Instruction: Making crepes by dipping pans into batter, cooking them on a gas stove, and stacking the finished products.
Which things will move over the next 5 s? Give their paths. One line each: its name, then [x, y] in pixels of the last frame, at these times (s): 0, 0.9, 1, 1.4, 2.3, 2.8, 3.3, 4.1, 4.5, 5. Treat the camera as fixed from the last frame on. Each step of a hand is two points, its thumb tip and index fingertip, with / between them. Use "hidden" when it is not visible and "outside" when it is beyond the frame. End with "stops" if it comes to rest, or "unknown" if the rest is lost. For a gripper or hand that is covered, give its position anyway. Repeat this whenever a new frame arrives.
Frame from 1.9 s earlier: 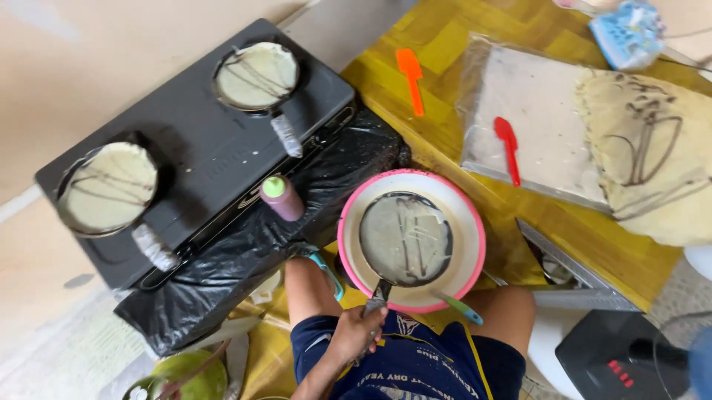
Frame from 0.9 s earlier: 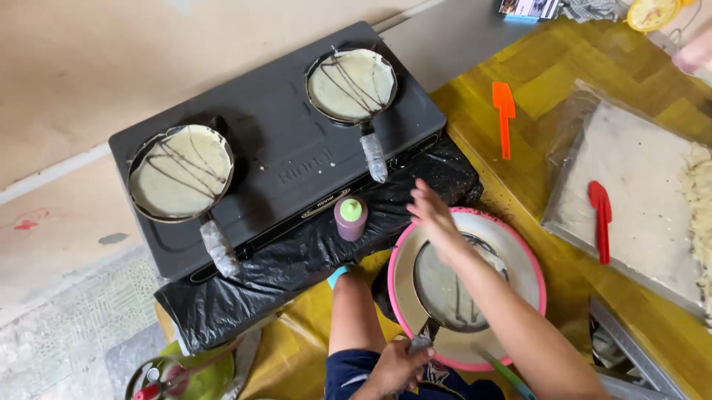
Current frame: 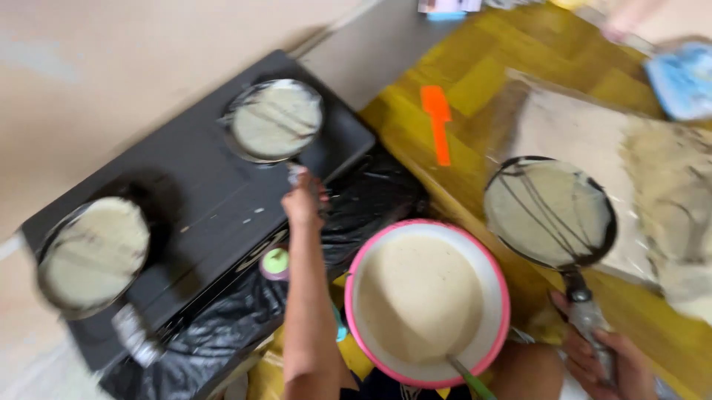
small black crepe pan with wrapped handle: [550, 212] outside outside [632, 161] [278, 314] [460, 333] [250, 258] [377, 301] [399, 289] [408, 280]
chocolate sauce squeeze bottle with green cap: [275, 264] [275, 264] [275, 264] [275, 264] [358, 314] outside [399, 278] [289, 244] stops
ladle with green handle: [469, 380] [469, 380] [469, 380] [469, 380] [469, 380] [469, 380] [469, 380] [473, 347] [520, 343] [471, 320]
left hand: [298, 171]/[311, 183] [355, 279]/[364, 286] [376, 287]/[380, 291] [465, 323]/[444, 284] outside outside [290, 377]/[290, 393] [352, 375]/[339, 391] [358, 347]/[334, 351] [373, 331]/[365, 348]
right hand: [590, 327]/[554, 297] outside outside [601, 294]/[588, 285] [335, 308]/[354, 263] outside/[532, 365] [383, 281]/[405, 246] [494, 357]/[496, 357] [573, 371]/[582, 375] [529, 370]/[524, 346]

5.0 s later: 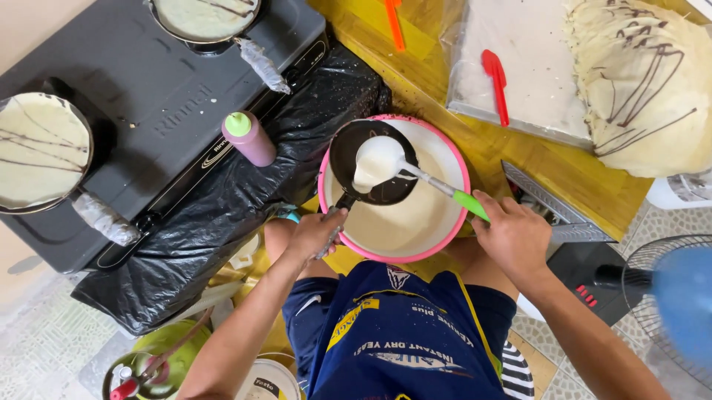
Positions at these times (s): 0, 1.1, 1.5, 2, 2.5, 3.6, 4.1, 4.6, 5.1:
small black crepe pan with wrapped handle: [373, 162] [415, 177] [413, 169] [406, 193] [384, 180] [28, 147] [34, 146] [40, 144] [46, 143]
small black crepe pan with wrapped handle: [39, 152] [39, 152] [39, 152] [39, 152] [39, 152] [268, 44] [686, 78] [678, 59] [245, 101]
chocolate sauce squeeze bottle with green cap: [249, 139] [249, 139] [249, 139] [249, 139] [249, 139] [249, 139] [249, 139] [249, 139] [270, 137]
ladle with green handle: [432, 181] [455, 178] [476, 175] [430, 238] [449, 249] stops
left hand: [344, 214]/[339, 233] [385, 221]/[376, 239] [376, 238]/[369, 252] [337, 240]/[331, 246] [340, 239]/[335, 240] [90, 208]/[115, 218] unknown
right hand: [482, 217]/[478, 196] [482, 218]/[490, 200] [509, 220]/[518, 200] [452, 253]/[465, 261] [441, 255]/[462, 235] [374, 156]/[344, 151] [604, 194]/[624, 183] [636, 168]/[676, 138] [358, 195]/[330, 208]

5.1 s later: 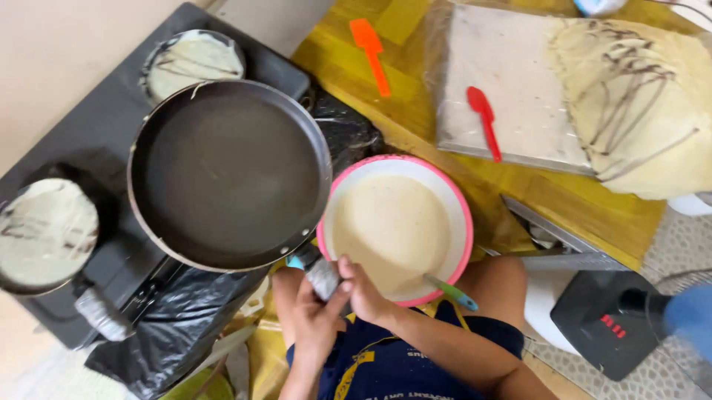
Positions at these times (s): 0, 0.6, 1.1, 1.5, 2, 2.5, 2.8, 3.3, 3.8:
small black crepe pan with wrapped handle: [229, 176] [184, 268] [420, 244] [403, 223] [60, 313] [345, 232] [366, 226] [366, 214] [342, 205]
chocolate sauce squeeze bottle with green cap: [260, 199] [283, 197] [500, 288] [502, 276] [246, 198] [242, 203] stops
ladle with green handle: [451, 291] [451, 291] [451, 291] [451, 291] [451, 291] [445, 273] [467, 244] [437, 245] [415, 207]
left hand: [349, 288]/[335, 267] [241, 355]/[249, 366] [394, 311]/[389, 315] [378, 306]/[378, 313] [209, 369]/[214, 364] [331, 309]/[324, 323] [338, 290]/[318, 299] [341, 270]/[333, 288] [330, 269]/[343, 286]
right hand: [346, 256]/[320, 269] [271, 204]/[293, 167] [459, 288]/[474, 251] [453, 273]/[481, 236] [240, 224]/[254, 177] [467, 275]/[467, 275] [504, 258]/[502, 257] [500, 275]/[487, 252] [480, 240]/[464, 219]

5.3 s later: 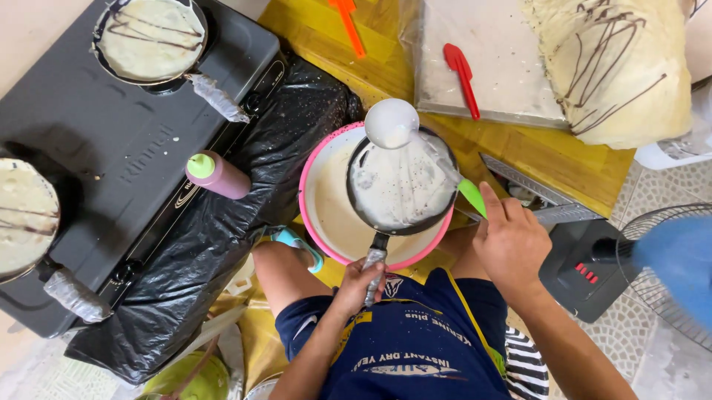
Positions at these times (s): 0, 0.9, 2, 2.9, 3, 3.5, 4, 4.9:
small black crepe pan with wrapped handle: [150, 38] [150, 38] outside [623, 72] [622, 71] [533, 7] [87, 256] [415, 199]
small black crepe pan with wrapped handle: [402, 180] [366, 193] [256, 68] [156, 53] stops
chocolate sauce squeeze bottle with green cap: [218, 176] [218, 176] [218, 176] [218, 176] [218, 176] [218, 176] [218, 176] [492, 246]
ladle with green handle: [439, 164] [422, 232] [446, 247] stops
left hand: [382, 262]/[384, 269] [313, 254]/[302, 245] [281, 160]/[289, 168] [206, 142]/[241, 153] [241, 172]/[277, 181] [389, 199]/[376, 182] [219, 331]/[214, 340] [386, 268]/[383, 283]
right hand: [493, 217]/[485, 188] [453, 254]/[449, 239] [222, 58]/[214, 72] [608, 175]/[637, 147] [612, 171]/[634, 144] [511, 141]/[510, 145] [234, 199]/[250, 157] [460, 248]/[473, 212]

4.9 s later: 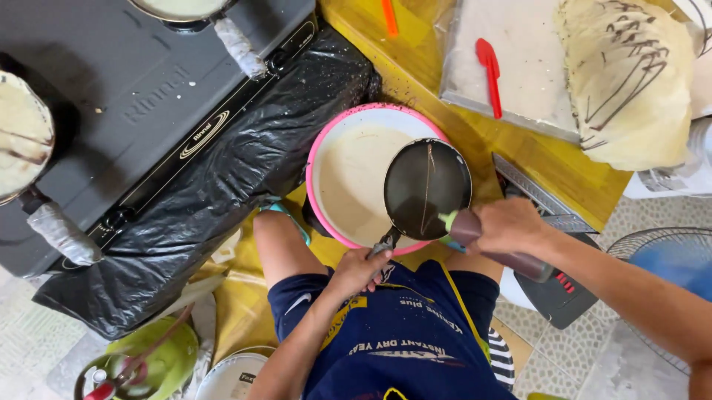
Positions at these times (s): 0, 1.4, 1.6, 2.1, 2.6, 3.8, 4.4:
small black crepe pan with wrapped handle: [427, 189] [355, 178] [365, 168] [365, 152] [338, 139] [412, 159] [396, 162]
chocolate sauce squeeze bottle with green cap: [498, 244] [233, 134] stops
ladle with green handle: [454, 244] [433, 217] [453, 198] [431, 179] [417, 141] [462, 164] [436, 211]
left hand: [387, 253]/[381, 268] [324, 243]/[310, 261] [324, 232]/[301, 241] [331, 207]/[324, 228] [322, 209]/[331, 230] [371, 228]/[366, 245] [331, 225]/[317, 227]
right hand: [465, 242]/[480, 210] [451, 222]/[451, 223] [492, 214]/[489, 212] [486, 215]/[480, 193] [471, 185]/[465, 161] [494, 216]/[502, 191] [470, 236]/[471, 219]

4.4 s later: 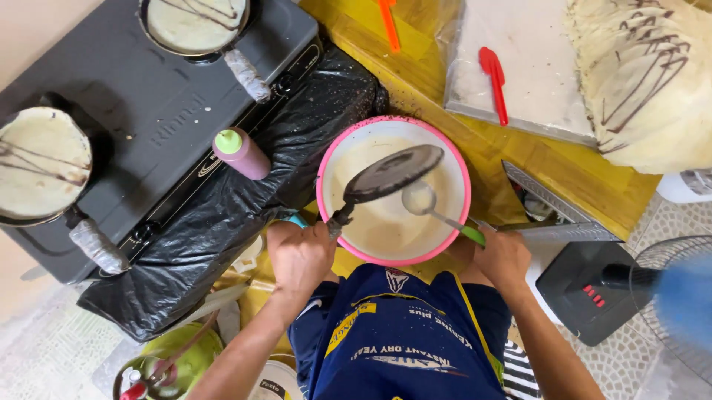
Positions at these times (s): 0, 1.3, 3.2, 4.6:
small black crepe pan with wrapped handle: [393, 173] [390, 166] hidden [76, 166]
small black crepe pan with wrapped handle: [39, 164] [7, 165] [694, 59] [196, 214]
chocolate sauce squeeze bottle with green cap: [243, 153] [243, 153] [243, 153] [322, 147]
ladle with green handle: [445, 220] [455, 250] stops
left hand: [332, 235]/[319, 237] [305, 220]/[309, 231] unknown
right hand: [478, 244]/[480, 228] [90, 231]/[111, 232] [671, 173]/[711, 137] [322, 152]/[338, 123]

